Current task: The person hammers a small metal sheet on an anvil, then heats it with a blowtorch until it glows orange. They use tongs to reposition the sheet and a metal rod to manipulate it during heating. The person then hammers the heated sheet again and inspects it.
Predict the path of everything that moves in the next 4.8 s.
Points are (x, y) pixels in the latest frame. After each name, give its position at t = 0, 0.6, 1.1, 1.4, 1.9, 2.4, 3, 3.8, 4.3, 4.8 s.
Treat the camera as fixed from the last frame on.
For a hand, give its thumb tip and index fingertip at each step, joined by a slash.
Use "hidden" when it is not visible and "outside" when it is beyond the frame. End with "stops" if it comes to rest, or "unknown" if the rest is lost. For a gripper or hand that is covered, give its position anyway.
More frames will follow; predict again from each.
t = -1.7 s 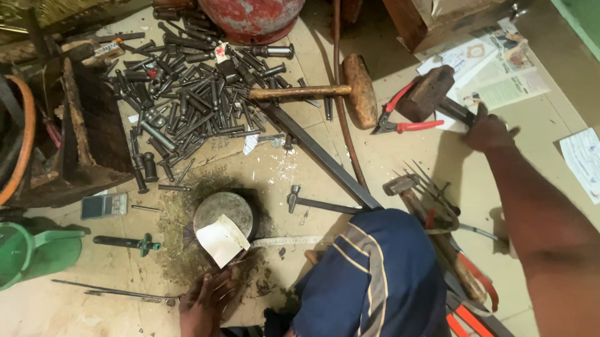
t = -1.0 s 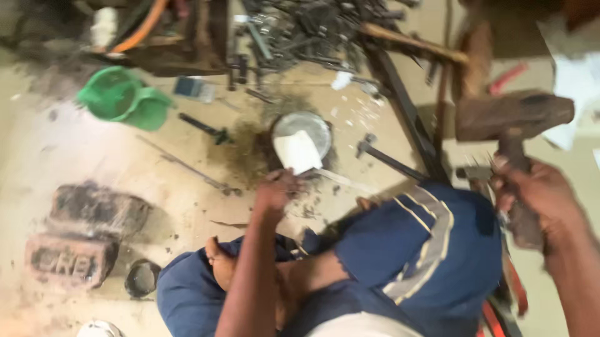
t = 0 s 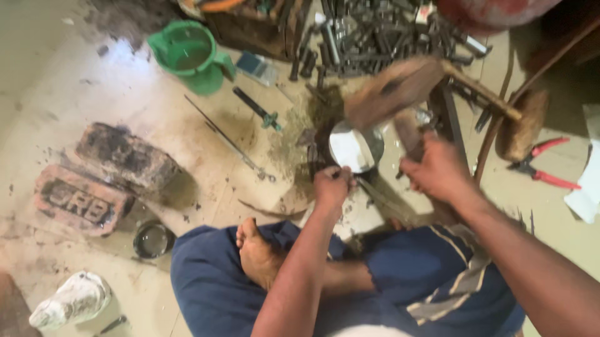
small silver metal sheet: (350, 150) (344, 154) (346, 143) (343, 143) (348, 151) (346, 155) (344, 148) (338, 161) (341, 136) (344, 148)
heavy dark-handled sledge hammer: (403, 112) (392, 140) (431, 110) (421, 120) (448, 126) (399, 134) (395, 129) (365, 127) (442, 99) (422, 106)
left hand: (348, 165)/(351, 174) (344, 164)/(349, 170) (343, 166)/(347, 172) (342, 164)/(346, 170) (332, 149)/(314, 141) (332, 153)/(329, 158) (331, 155)/(329, 162) (339, 161)/(336, 169) (338, 157)/(331, 164) (336, 155)/(330, 160)
right hand: (403, 167)/(417, 144) (412, 180)/(424, 154) (414, 174)/(431, 160) (421, 180)/(439, 166) (436, 180)/(452, 170) (416, 175)/(428, 148) (412, 164)/(424, 143) (406, 161)/(407, 142) (437, 154)/(457, 136) (418, 159)/(433, 134)

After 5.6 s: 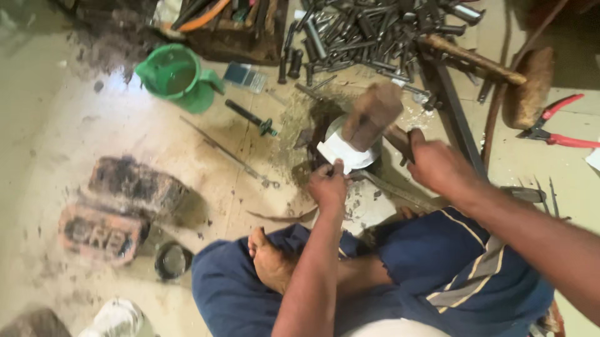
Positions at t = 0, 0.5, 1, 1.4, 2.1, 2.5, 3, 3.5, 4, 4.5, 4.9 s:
small silver metal sheet: (344, 153) (336, 149) (336, 161) (336, 162) (333, 166) (364, 185) (407, 231) (402, 248) (395, 255) stops
heavy dark-handled sledge hammer: (382, 126) (413, 96) (388, 161) (390, 147) (585, 181) (593, 211) outside stops
left hand: (340, 162)/(342, 171) (333, 162)/(332, 173) (332, 167)/(334, 174) (333, 168)/(337, 175) (329, 177)/(329, 176) (346, 189)/(347, 185) (395, 244)/(386, 228) (382, 258)/(380, 248) (377, 261)/(375, 249) (362, 256)/(362, 240) (360, 255)/(365, 244)
right hand: (413, 160)/(418, 131) (418, 162)/(439, 155) (420, 186)/(430, 160) (428, 186)/(431, 160) (568, 209)/(565, 209) unknown

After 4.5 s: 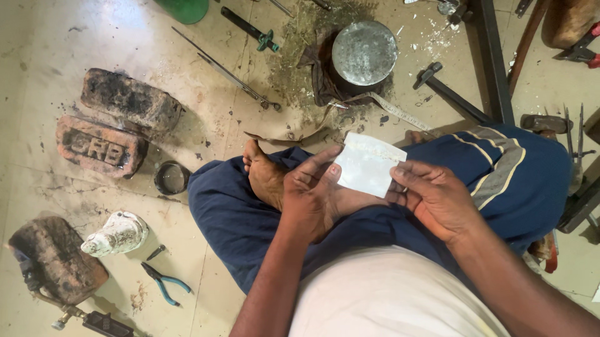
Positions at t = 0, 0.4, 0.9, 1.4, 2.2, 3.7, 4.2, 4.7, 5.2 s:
small silver metal sheet: (368, 165) (369, 166) (369, 176) (321, 161) (246, 100) (344, 74) (337, 75) (341, 80) (343, 80)
steel divider compass: (575, 145) (575, 145) (575, 145) (575, 145) (575, 145) (468, 76) (399, 75) (386, 70) (369, 66)
left hand: (338, 167)/(341, 152) (334, 165)/(342, 154) (340, 174)/(344, 159) (291, 165)/(291, 152) (217, 120)/(210, 104) (330, 89)/(323, 85) (325, 89)/(319, 89) (336, 98)/(324, 97) (336, 104)/(325, 100)
right hand: (401, 173)/(394, 173) (405, 178)/(394, 165) (408, 177)/(398, 180) (399, 186)/(389, 178) (533, 113)/(540, 93) (472, 107)/(508, 67) (419, 100)/(437, 70) (393, 90)/(395, 65) (365, 109)/(342, 84)

